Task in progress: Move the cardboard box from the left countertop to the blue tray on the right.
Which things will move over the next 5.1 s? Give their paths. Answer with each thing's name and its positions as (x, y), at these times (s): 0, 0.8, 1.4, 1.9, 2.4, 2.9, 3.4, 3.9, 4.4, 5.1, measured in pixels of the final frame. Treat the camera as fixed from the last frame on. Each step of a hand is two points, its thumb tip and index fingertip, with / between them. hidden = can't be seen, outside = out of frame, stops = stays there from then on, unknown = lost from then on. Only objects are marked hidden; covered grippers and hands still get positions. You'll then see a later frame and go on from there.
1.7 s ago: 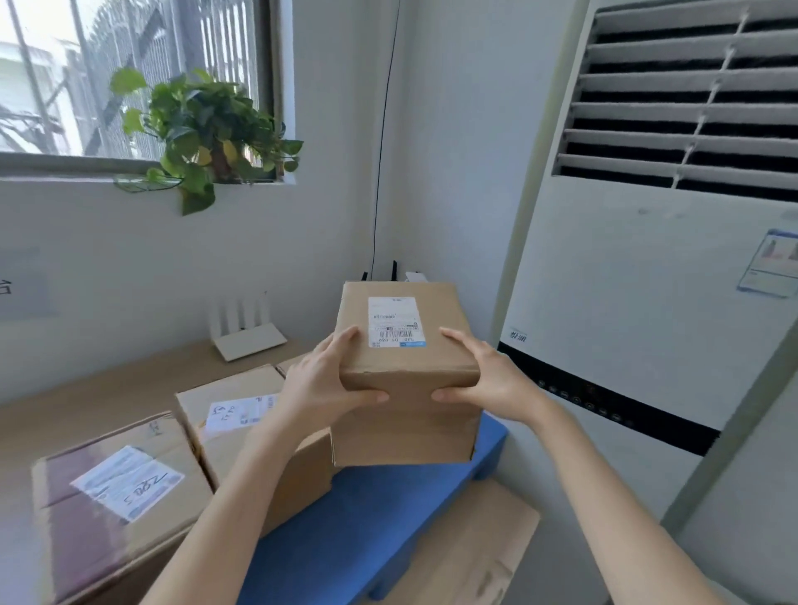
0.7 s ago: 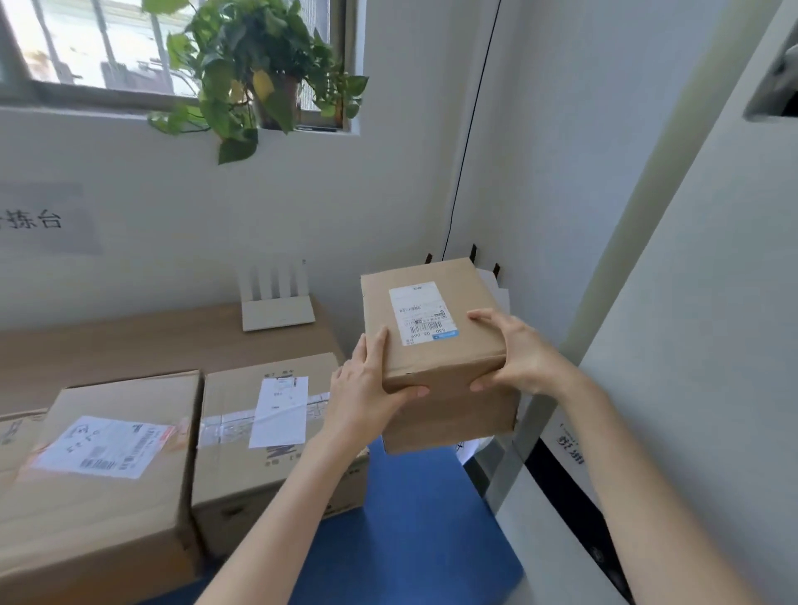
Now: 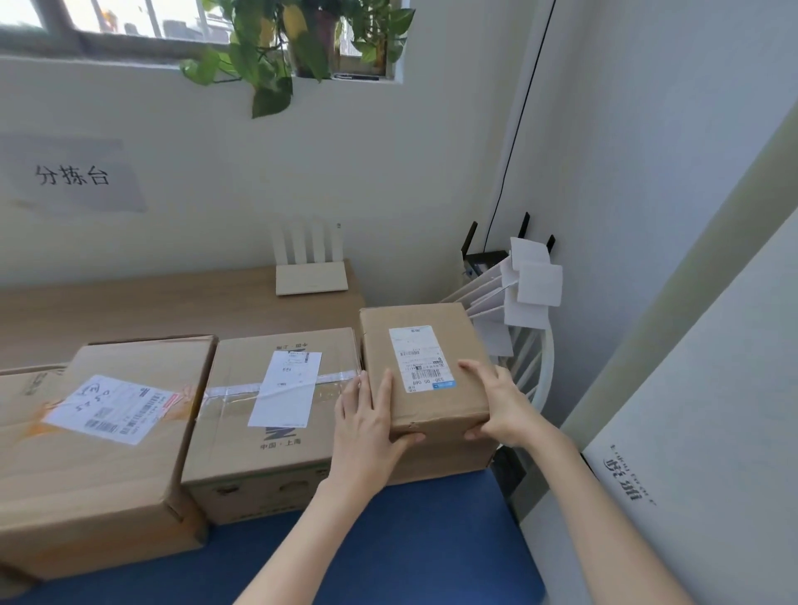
plain cardboard box with white and blue label: (424, 387) (401, 392) stops
left hand: (424, 424)/(386, 362) (331, 389)/(316, 353) outside unknown
right hand: (465, 436)/(460, 358) (405, 359)/(420, 328) outside unknown

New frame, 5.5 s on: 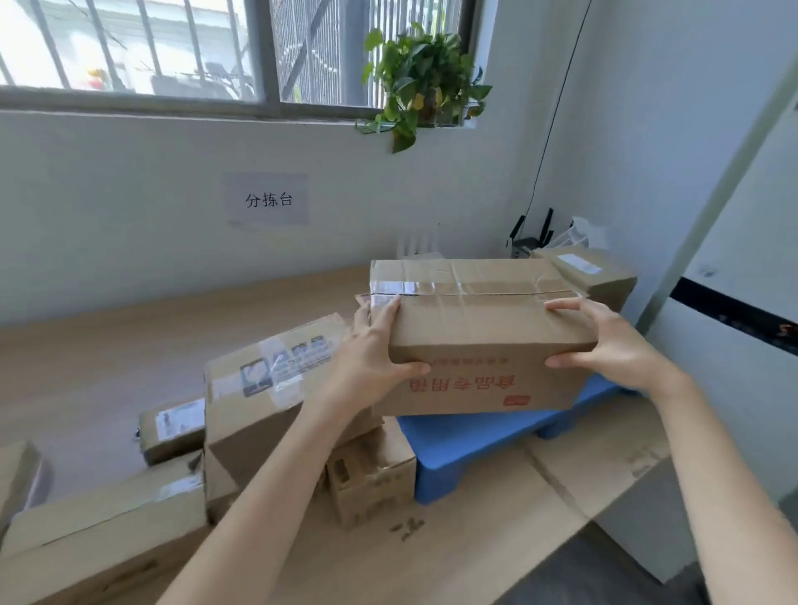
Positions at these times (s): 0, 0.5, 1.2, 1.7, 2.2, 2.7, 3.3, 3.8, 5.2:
long taped cardboard box with red text on its side: (476, 334) (513, 390) (488, 396) (491, 395) (483, 392) stops
cardboard box with black fragile glass symbol: (274, 399) (274, 399) (274, 399) (274, 399) (274, 399) (290, 387) (286, 380) (284, 298) (629, 302)
left hand: (428, 365)/(396, 293) (494, 420)/(449, 365) (476, 439)/(441, 388) (481, 425)/(437, 383) (314, 393)/(288, 370) (263, 439)/(198, 393) (252, 419)/(211, 369) (234, 311)/(197, 261) (637, 311)/(594, 267)
right hand: (546, 364)/(544, 308) (574, 398)/(557, 356) (544, 411)/(529, 367) (542, 403)/(528, 355) (421, 361)/(414, 319) (333, 397)/(333, 340) (330, 387)/(329, 331) (331, 297)/(335, 243) (695, 314)/(678, 268)

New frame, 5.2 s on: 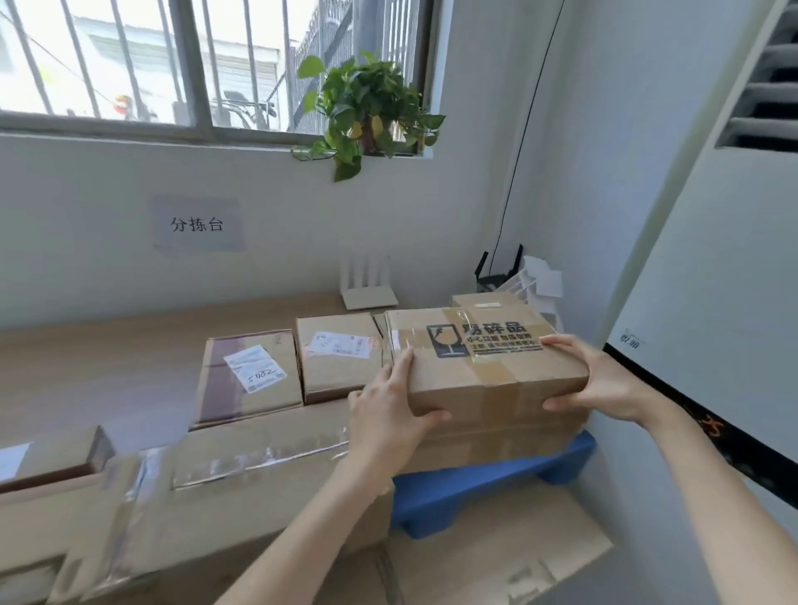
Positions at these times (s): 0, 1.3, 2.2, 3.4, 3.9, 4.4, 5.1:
cardboard box with black fragile glass symbol: (486, 380) (448, 434) (445, 428) stops
small taped cardboard box with barcode and purple print: (81, 536) (81, 536) (81, 536) (81, 536) (108, 523) (111, 522) (20, 451)
left hand: (449, 404)/(408, 339) (427, 473)/(402, 427) (328, 414)/(318, 405) (77, 530)/(82, 501) (86, 504)/(125, 444) (88, 515)/(143, 444) outside/(21, 391)
right hand: (545, 412)/(537, 344) (500, 461)/(492, 405) (429, 416)/(431, 371) (77, 579)/(138, 501) outside/(158, 522) (100, 593)/(170, 514) (83, 504)/(125, 427)

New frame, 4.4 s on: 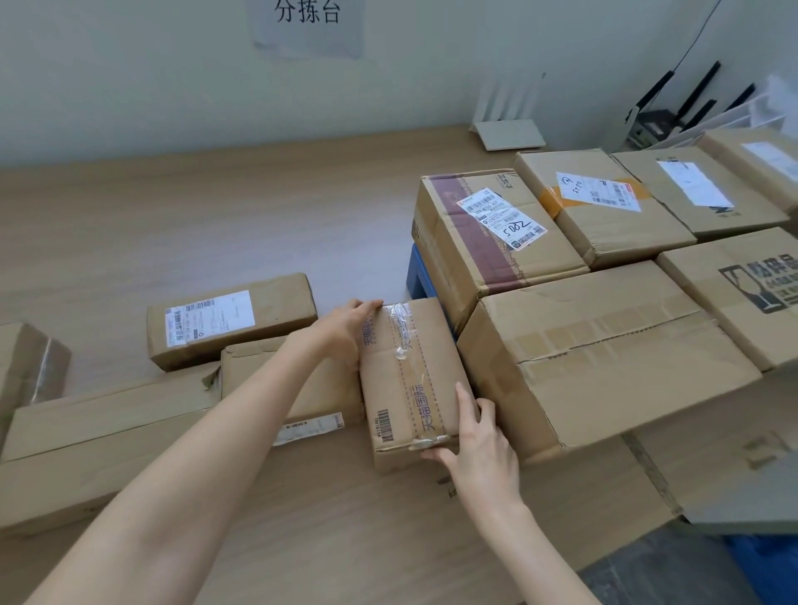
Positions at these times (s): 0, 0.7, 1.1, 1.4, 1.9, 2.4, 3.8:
small taped cardboard box with barcode and purple print: (411, 380) (384, 311) (336, 312) (348, 283) (702, 181) outside outside
left hand: (354, 367)/(377, 299) (305, 315)/(299, 234) (264, 330)/(228, 246) (286, 304)/(216, 220) (659, 188)/(568, 121) outside outside
right hand: (424, 443)/(466, 377) (446, 373)/(487, 290) (406, 359)/(429, 284) (378, 367)/(433, 235) (753, 209)/(785, 92) outside outside

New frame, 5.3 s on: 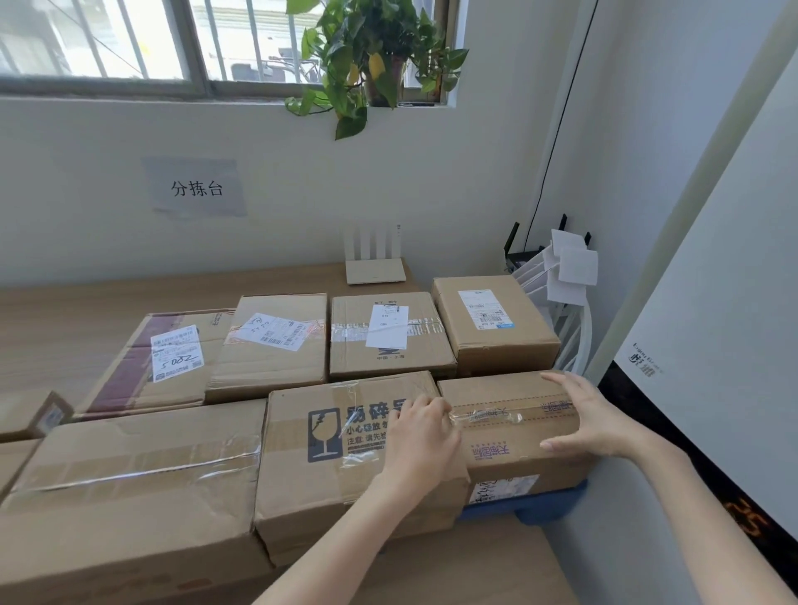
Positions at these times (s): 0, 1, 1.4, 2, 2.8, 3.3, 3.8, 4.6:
left hand: (460, 417)/(453, 401) outside outside outside outside outside outside outside
right hand: (538, 445)/(540, 372) outside outside outside outside outside outside outside

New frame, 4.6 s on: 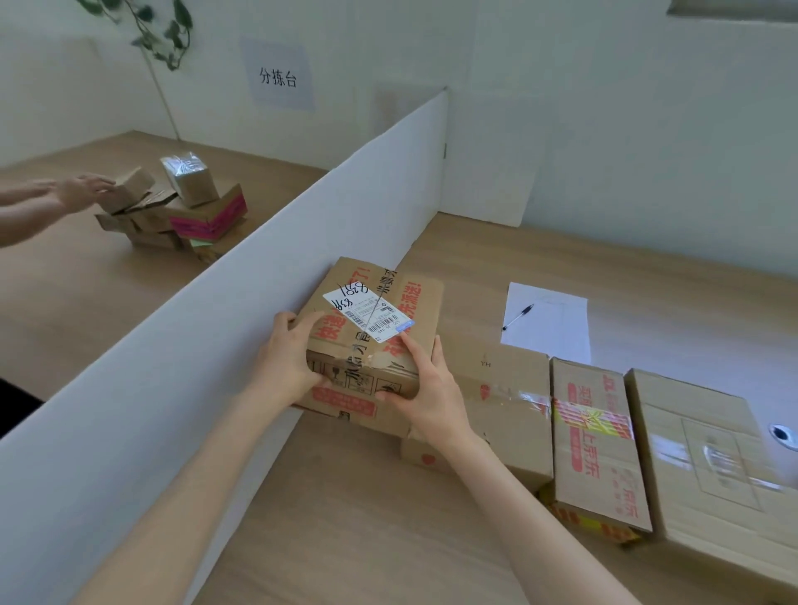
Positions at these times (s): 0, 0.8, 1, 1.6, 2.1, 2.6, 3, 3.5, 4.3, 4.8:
red-printed cardboard box with handwritten label: (368, 343) outside outside hidden outside outside outside outside outside outside
left hand: (331, 386)/(324, 313) outside outside unknown
right hand: (374, 393)/(401, 326) outside outside unknown

